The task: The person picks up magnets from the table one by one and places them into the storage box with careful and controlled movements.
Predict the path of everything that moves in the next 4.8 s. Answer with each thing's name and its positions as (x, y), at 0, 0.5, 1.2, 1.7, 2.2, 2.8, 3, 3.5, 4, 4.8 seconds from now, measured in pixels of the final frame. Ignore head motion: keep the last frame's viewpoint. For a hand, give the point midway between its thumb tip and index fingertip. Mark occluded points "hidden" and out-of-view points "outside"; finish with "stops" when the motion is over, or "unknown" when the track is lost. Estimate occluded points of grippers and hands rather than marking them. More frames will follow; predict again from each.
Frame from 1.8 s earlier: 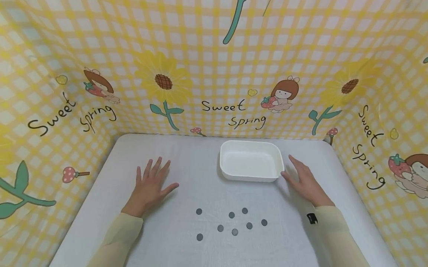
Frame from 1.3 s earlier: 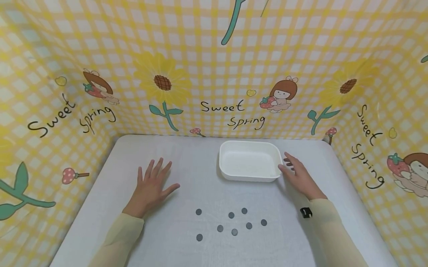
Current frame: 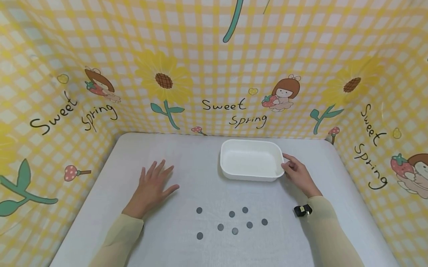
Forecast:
small dark round magnet: (199, 210) (199, 210) (199, 210) (200, 210) (200, 210) (200, 213) (200, 213) (203, 204) (211, 183) (227, 162)
left hand: (169, 177) (183, 188) (194, 205) (193, 207) (192, 208) (191, 210) (190, 211) (193, 201) (201, 182) (217, 162)

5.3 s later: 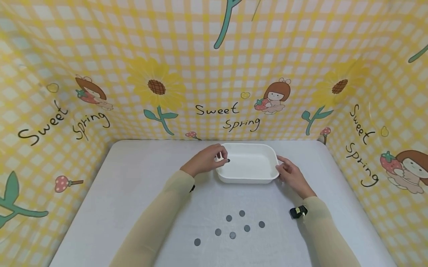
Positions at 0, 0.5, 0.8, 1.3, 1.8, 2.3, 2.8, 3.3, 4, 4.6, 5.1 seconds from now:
small dark round magnet: (229, 160) (236, 160) (237, 162) (240, 163) (240, 167) stops
left hand: (219, 161) (226, 160) (228, 161) (231, 163) (231, 165) (229, 164) (229, 163) (233, 159) (222, 159) (208, 169) (207, 184)

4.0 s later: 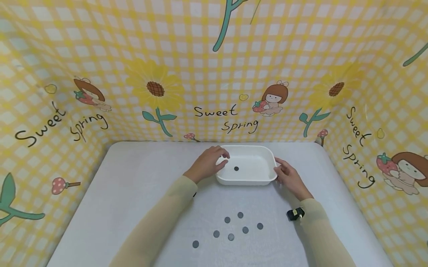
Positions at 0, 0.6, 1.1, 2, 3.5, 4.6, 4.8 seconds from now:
left hand: (221, 160) (207, 171) (206, 185) (207, 214) (210, 232) stops

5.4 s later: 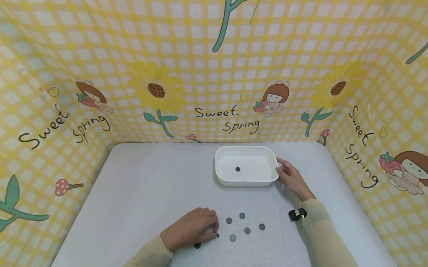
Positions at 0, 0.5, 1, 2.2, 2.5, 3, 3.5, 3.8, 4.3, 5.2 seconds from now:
small dark round magnet: (217, 235) (219, 225) (217, 210) (224, 177) (225, 172) (230, 167) (233, 165) (235, 167) (236, 171) (235, 173)
left hand: (209, 232) (210, 221) (208, 207) (215, 176) (216, 171) (221, 167) (224, 165) (227, 168) (226, 170) (225, 171)

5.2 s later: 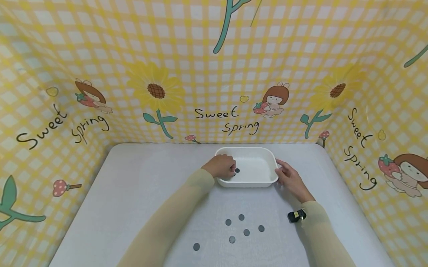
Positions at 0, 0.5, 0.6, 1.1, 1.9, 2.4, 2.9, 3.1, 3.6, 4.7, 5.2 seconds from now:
left hand: (225, 172) (224, 172) (224, 173) (226, 170) (225, 164) (214, 163) (206, 170) (203, 174) (200, 188) (193, 222) (192, 237)

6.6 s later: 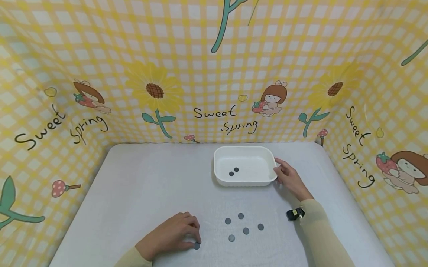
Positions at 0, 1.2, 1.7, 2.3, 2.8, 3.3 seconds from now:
small dark round magnet: (197, 245) (198, 240) (203, 220) (205, 198) (209, 184) (217, 173)
left hand: (191, 242) (190, 236) (194, 217) (196, 197) (200, 183) (207, 172)

